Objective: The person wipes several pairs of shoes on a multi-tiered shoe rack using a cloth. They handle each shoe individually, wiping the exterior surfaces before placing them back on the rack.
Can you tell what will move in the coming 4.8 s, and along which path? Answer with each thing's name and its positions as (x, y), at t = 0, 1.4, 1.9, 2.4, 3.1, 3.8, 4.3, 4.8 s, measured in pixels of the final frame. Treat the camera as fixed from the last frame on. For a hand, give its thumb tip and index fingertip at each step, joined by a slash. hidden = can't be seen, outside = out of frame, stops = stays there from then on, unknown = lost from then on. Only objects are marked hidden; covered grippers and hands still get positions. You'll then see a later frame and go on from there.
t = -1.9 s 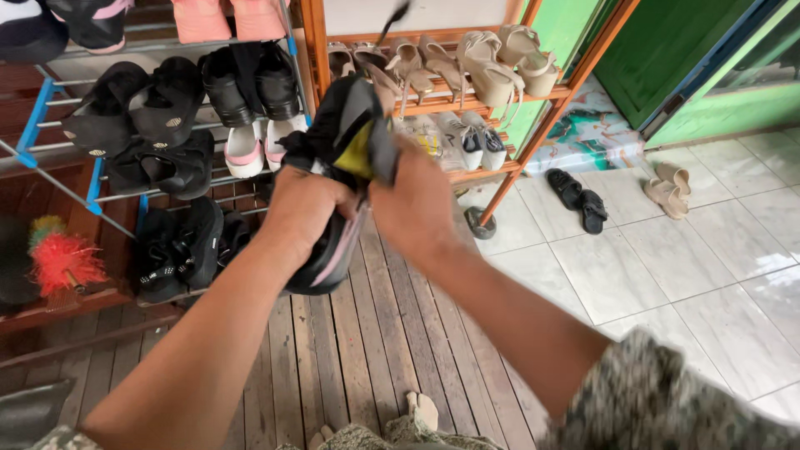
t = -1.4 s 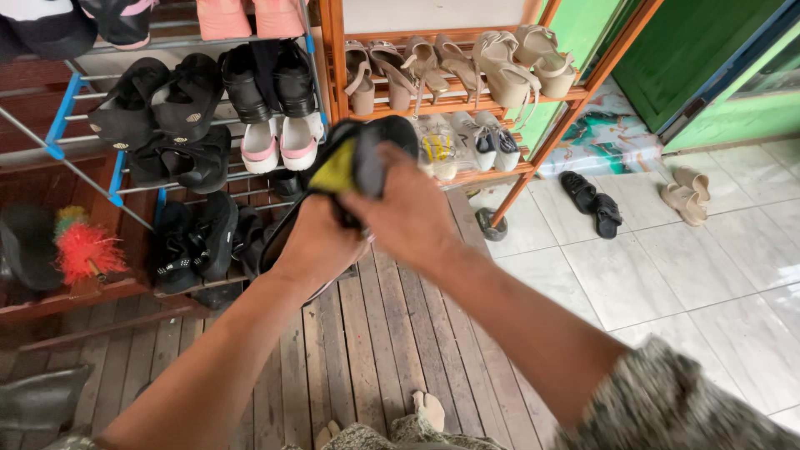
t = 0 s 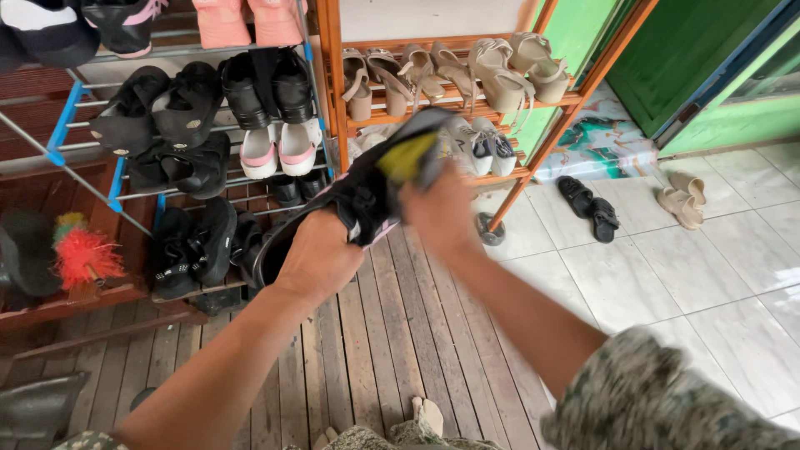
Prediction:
grey and yellow cloth: (415, 156) (419, 245) (361, 172) (285, 200) (425, 184) (417, 173) (417, 177) (373, 242)
black sneaker with pink stripes: (350, 206) (284, 177) (312, 197) (341, 229) (341, 213) (371, 206) (377, 220) (349, 206)
left hand: (353, 239)/(364, 209) (265, 143)/(261, 159) (371, 212)/(357, 194) (372, 248)/(367, 223) (369, 239)/(352, 220) (400, 199)/(398, 203) (349, 207)/(332, 231) (348, 227)/(338, 231)
right hand: (413, 190)/(437, 162) (435, 254)/(436, 249) (394, 180)/(386, 133) (351, 216)/(307, 160) (451, 193)/(440, 179) (414, 205)/(423, 197) (408, 212)/(426, 193) (383, 276)/(380, 267)

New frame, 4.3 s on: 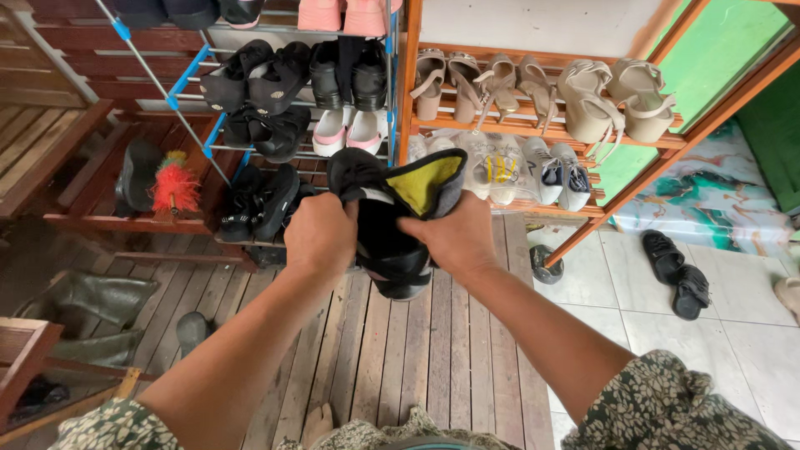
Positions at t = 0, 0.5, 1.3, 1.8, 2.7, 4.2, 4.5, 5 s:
grey and yellow cloth: (425, 185) (366, 237) (262, 138) (251, 53) outside outside (263, 44) (288, 162)
black sneaker with pink stripes: (379, 219) (353, 198) (257, 97) (243, 6) outside outside (285, 28) (285, 28)
black sneaker with pink stripes: (241, 13) (241, 13) (241, 13) (241, 13) (251, 1) outside (258, 32) (258, 32)
left hand: (356, 200)/(339, 220) (353, 220)/(346, 222) (235, 94)/(226, 101) outside (247, 27)/(229, 4) (240, 31)/outside (223, 69)/(225, 32) (248, 174)/(257, 172)
right hand: (405, 217)/(434, 203) (366, 271)/(369, 263) (239, 177)/(255, 138) (212, 71)/(235, 54) outside (254, 5)/outside (252, 43)/(262, 28) (276, 172)/(299, 177)

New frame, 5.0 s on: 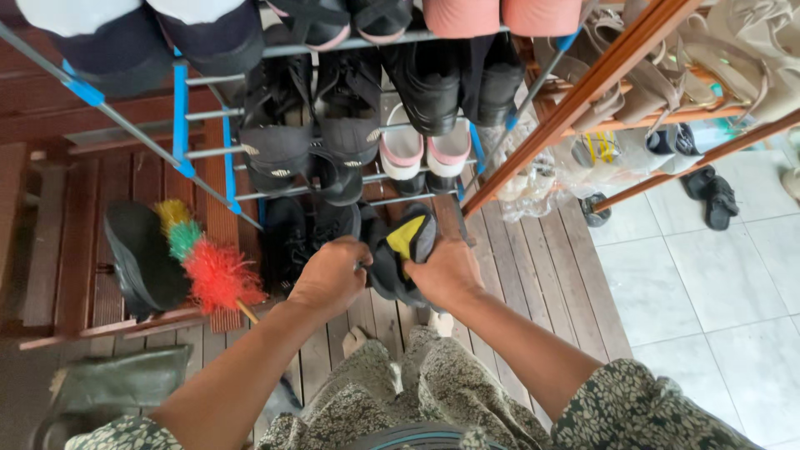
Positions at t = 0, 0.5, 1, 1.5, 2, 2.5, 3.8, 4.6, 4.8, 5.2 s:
grey and yellow cloth: (410, 240) (462, 254) (446, 267) (333, 264) (266, 264) (261, 266) (389, 283) (451, 337) (461, 386) outside
all-black lace-up shoe: (144, 256) (144, 256) (144, 256) (144, 256) (144, 256) (137, 246) (317, 283) (415, 291) (437, 351) (511, 365)
left hand: (357, 270)/(367, 263) (394, 295)/(400, 282) (372, 320)/(375, 323) (175, 341)/(176, 333) (122, 299)/(123, 303) (153, 275)/(154, 284) (346, 332)/(349, 319) (377, 325)/(396, 298) (385, 339)/(422, 319) (472, 322)/(510, 298)
right hand: (405, 264)/(428, 257) (458, 278)/(471, 251) (445, 291)/(457, 268) (326, 286)/(349, 265) (242, 279)/(267, 266) (243, 283)/(265, 273) (362, 246)/(354, 260) (427, 311)/(424, 294) (438, 359)/(433, 333) (695, 258)/(681, 231)

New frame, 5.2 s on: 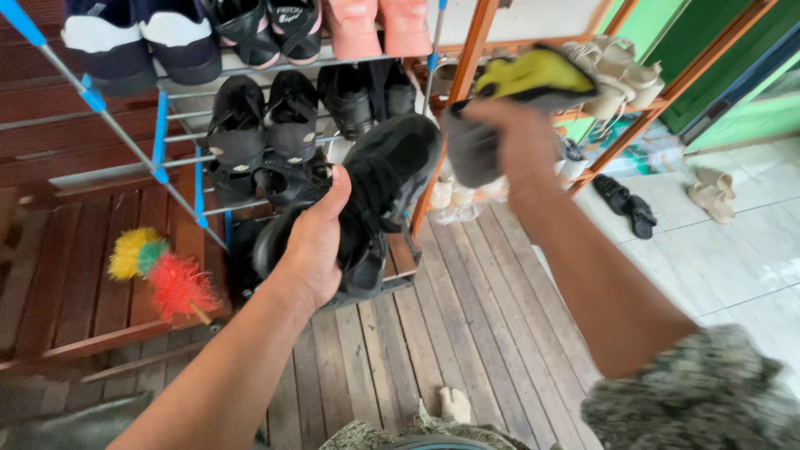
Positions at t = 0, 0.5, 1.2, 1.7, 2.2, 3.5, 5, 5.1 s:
grey and yellow cloth: (515, 100) (562, 93) (523, 189) (506, 185) (499, 189) (498, 11) (485, 136) (519, 46)
all-black lace-up shoe: (365, 194) (420, 178) (424, 189) (377, 159) (378, 160) (394, 124) (365, 135) (384, 140)
left hand: (335, 167)/(374, 176) (411, 137)/(430, 150) (428, 158)/(433, 175) (452, 187)/(435, 176) (456, 202)/(435, 177) (347, 106)/(384, 83) (305, 128)/(337, 98) (331, 127)/(368, 102)
right hand: (461, 124)/(461, 120) (527, 126)/(554, 100) (540, 195)/(525, 156) (508, 191)/(504, 174) (487, 203)/(494, 172) (506, 71)/(503, 29) (504, 157)/(490, 131) (517, 76)/(535, 15)

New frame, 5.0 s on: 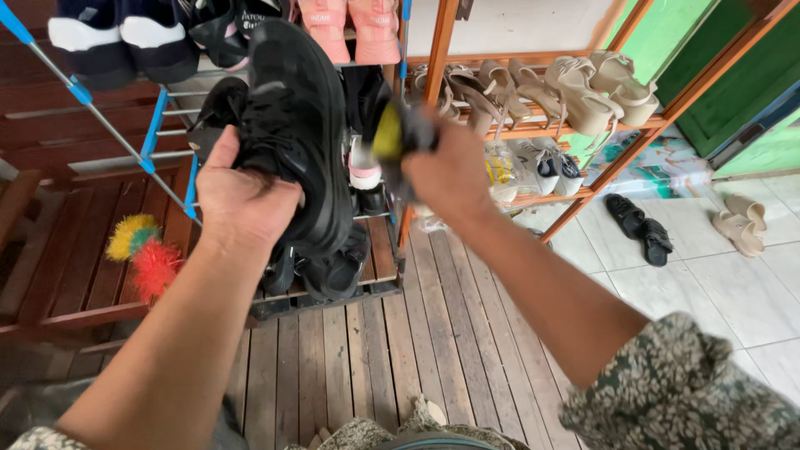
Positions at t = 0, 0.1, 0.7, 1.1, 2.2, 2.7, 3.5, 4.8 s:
grey and yellow cloth: (400, 140) (412, 55) (413, 108) (407, 117) (412, 189) (430, 180) (389, 212) (438, 93)
all-black lace-up shoe: (296, 135) (311, 140) (350, 132) (352, 160) (323, 163) (386, 172) (317, 144) (364, 146)
left hand: (231, 124)/(263, 99) (253, 124)/(289, 103) (286, 111)/(342, 108) (303, 126)/(354, 133) (374, 226)/(360, 222) (402, 227)/(393, 214) (375, 187)/(365, 190) (328, 215)/(350, 205)
right hand: (416, 161)/(408, 136) (413, 83)/(423, 27) (393, 150)/(399, 100) (398, 142)/(408, 110) (404, 188)/(410, 156) (413, 186)/(438, 159) (389, 234)/(409, 178) (426, 121)/(428, 104)

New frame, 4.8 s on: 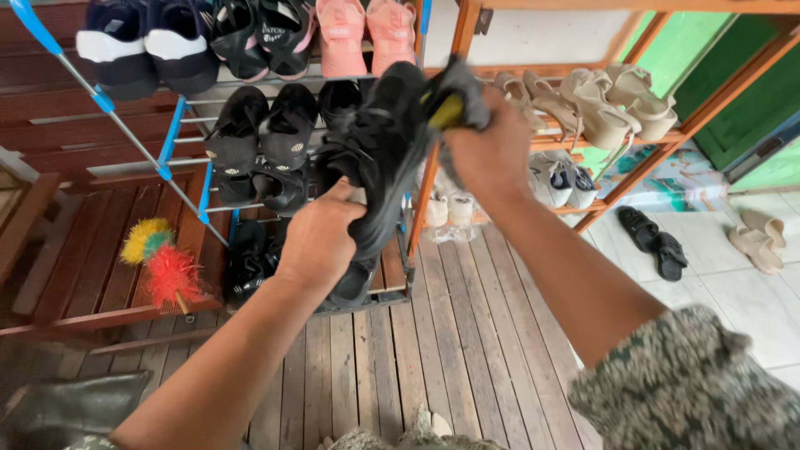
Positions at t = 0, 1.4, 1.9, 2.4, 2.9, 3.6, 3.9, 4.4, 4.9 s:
grey and yellow cloth: (454, 103) (440, 167) (427, 217) (426, 235) (473, 148) (383, 107) (456, 218) (462, 202) (467, 135)
all-black lace-up shoe: (378, 156) (385, 194) (392, 236) (396, 245) (381, 224) (305, 181) (309, 152) (313, 154) (338, 188)
left hand: (341, 226)/(363, 215) (348, 258)/(366, 256) (371, 278)/(383, 271) (385, 274)/(390, 256) (344, 211)/(371, 210) (370, 191)/(357, 206) (360, 181)/(352, 192) (352, 175)/(341, 198) (329, 168)/(347, 188)
right hand: (441, 131)/(443, 114) (431, 179)/(434, 157) (403, 219)/(424, 205) (411, 238)/(415, 230) (447, 167)/(465, 149) (378, 151)/(382, 80) (432, 202)/(453, 197) (436, 186)/(452, 181) (468, 141)/(471, 115)

